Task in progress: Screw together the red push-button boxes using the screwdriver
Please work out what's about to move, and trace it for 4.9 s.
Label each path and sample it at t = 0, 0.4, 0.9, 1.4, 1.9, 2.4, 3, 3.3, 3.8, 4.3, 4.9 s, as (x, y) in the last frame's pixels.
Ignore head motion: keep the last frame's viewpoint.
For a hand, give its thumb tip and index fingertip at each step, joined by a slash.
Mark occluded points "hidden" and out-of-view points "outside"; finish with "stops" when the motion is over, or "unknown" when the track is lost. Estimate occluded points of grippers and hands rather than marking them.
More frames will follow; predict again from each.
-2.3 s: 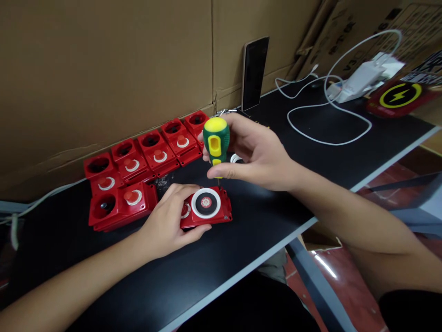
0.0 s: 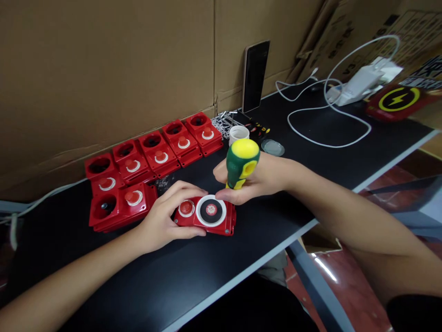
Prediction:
green and yellow screwdriver: (239, 172) (227, 162) (226, 163) (233, 173) (229, 185) (218, 163) (212, 155) (213, 148) (218, 151) (213, 144) (216, 143)
red push-button box with white-ringed black disc: (206, 215) (203, 209) (203, 205) (203, 218) (204, 230) (202, 208) (200, 204) (200, 202) stops
left hand: (209, 235)/(207, 197) (208, 223)/(200, 194) (205, 219)/(200, 190) (202, 238)/(207, 200) (205, 254)/(208, 212) (207, 221)/(197, 194) (206, 216)/(195, 190) (205, 216)/(197, 188) (204, 217)/(199, 186) (203, 212)/(198, 183) (203, 212)/(196, 182)
right hand: (210, 199)/(243, 186) (198, 187)/(239, 180) (205, 182)/(235, 180) (217, 210)/(240, 196) (215, 224)/(236, 205) (200, 188)/(222, 179) (191, 193)/(216, 164) (196, 186)/(218, 161) (218, 187)/(209, 169) (202, 183)/(216, 163) (206, 178)/(213, 153)

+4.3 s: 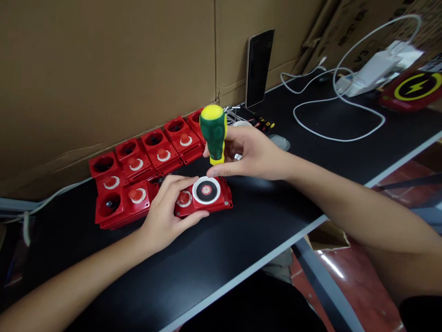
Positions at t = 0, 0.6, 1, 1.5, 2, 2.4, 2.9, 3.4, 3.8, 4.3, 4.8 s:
green and yellow screwdriver: (215, 140) (219, 139) (215, 146) (213, 146) (215, 137) (211, 136) (217, 144) (215, 140) (227, 140) (223, 141) (216, 134)
left hand: (206, 210)/(200, 181) (207, 209)/(198, 180) (207, 209)/(198, 181) (207, 208)/(198, 180) (203, 206)/(202, 183) (201, 205)/(204, 190) stops
right hand: (205, 181)/(218, 160) (209, 175)/(215, 150) (218, 175)/(212, 157) (207, 179)/(213, 155) (209, 171)/(216, 151) (218, 161)/(209, 149) (202, 180)/(215, 165) (204, 178)/(209, 150) (220, 174)/(204, 164) (206, 180)/(215, 158) (216, 169)/(201, 152)

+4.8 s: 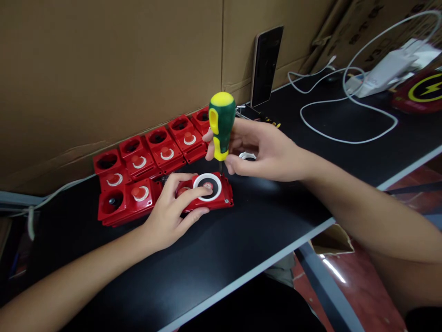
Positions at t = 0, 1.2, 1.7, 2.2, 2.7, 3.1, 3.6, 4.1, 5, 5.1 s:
green and yellow screwdriver: (222, 133) (225, 138) (232, 138) (222, 136) (228, 138) (235, 148) (238, 137) (230, 135) (226, 135) (219, 132)
right hand: (220, 168)/(205, 151) (213, 172)/(218, 159) (221, 172)/(212, 164) (221, 166)/(207, 153) (215, 175)/(216, 152) (227, 173)/(212, 159) (215, 177)/(213, 147) (219, 171)/(220, 153) (215, 174)/(218, 148) (217, 170)/(214, 144)

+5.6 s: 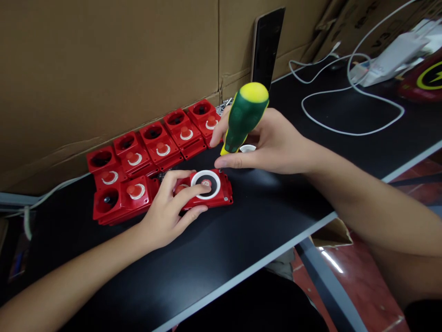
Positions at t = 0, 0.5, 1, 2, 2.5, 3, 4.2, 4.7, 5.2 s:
green and yellow screwdriver: (240, 124) (224, 123) (222, 121) (245, 111) (229, 164) (228, 165) (289, 68) (264, 108) (296, 76)
right hand: (212, 170)/(214, 152) (215, 163)/(211, 152) (216, 163)/(207, 146) (228, 140)/(233, 132) (225, 173)/(236, 171) (225, 174)/(222, 169) (260, 53)/(255, 83) (230, 104)/(241, 128) (275, 40)/(258, 103)

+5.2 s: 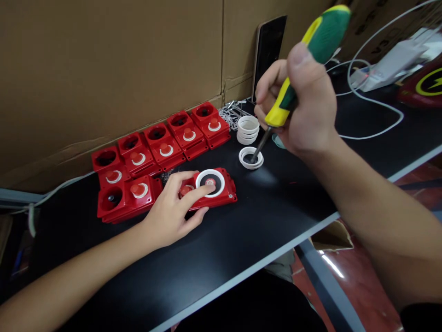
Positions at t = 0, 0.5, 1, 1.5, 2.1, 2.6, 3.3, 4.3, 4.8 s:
green and yellow screwdriver: (297, 81) (254, 133) (254, 137) (253, 134) (256, 137) (267, 146) (238, 142) (229, 147) (231, 145)
left hand: (199, 202)/(212, 185) (197, 199)/(210, 176) (197, 200)/(209, 177) (196, 199)/(209, 177) (197, 199)/(207, 179) (197, 199)/(209, 177) (199, 200)/(208, 179) (199, 200)/(209, 178) (200, 200)/(209, 175)
right hand: (278, 48)/(260, 106) (226, 138)/(237, 148) (221, 156)/(236, 153) (218, 154)/(234, 153) (221, 156)/(234, 154) (226, 174)/(233, 164) (221, 194)/(219, 170) (216, 193)/(218, 175) (219, 191)/(208, 174)

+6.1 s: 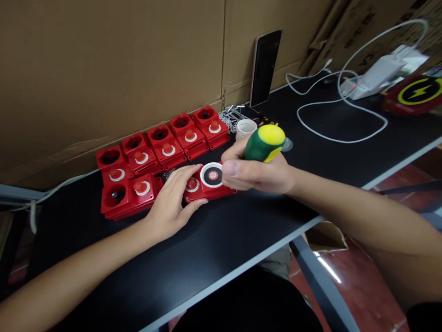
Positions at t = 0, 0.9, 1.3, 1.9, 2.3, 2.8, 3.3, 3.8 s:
green and yellow screwdriver: (257, 153) (247, 130) (244, 138) (250, 147) (240, 144) (245, 143) (236, 143) (228, 140)
right hand: (214, 183)/(254, 183) (215, 156)/(252, 150) (216, 168)/(259, 162) (223, 178)/(250, 173) (219, 174)/(237, 142) (220, 189)/(235, 166) (227, 190)/(219, 166) (219, 186)/(211, 162)

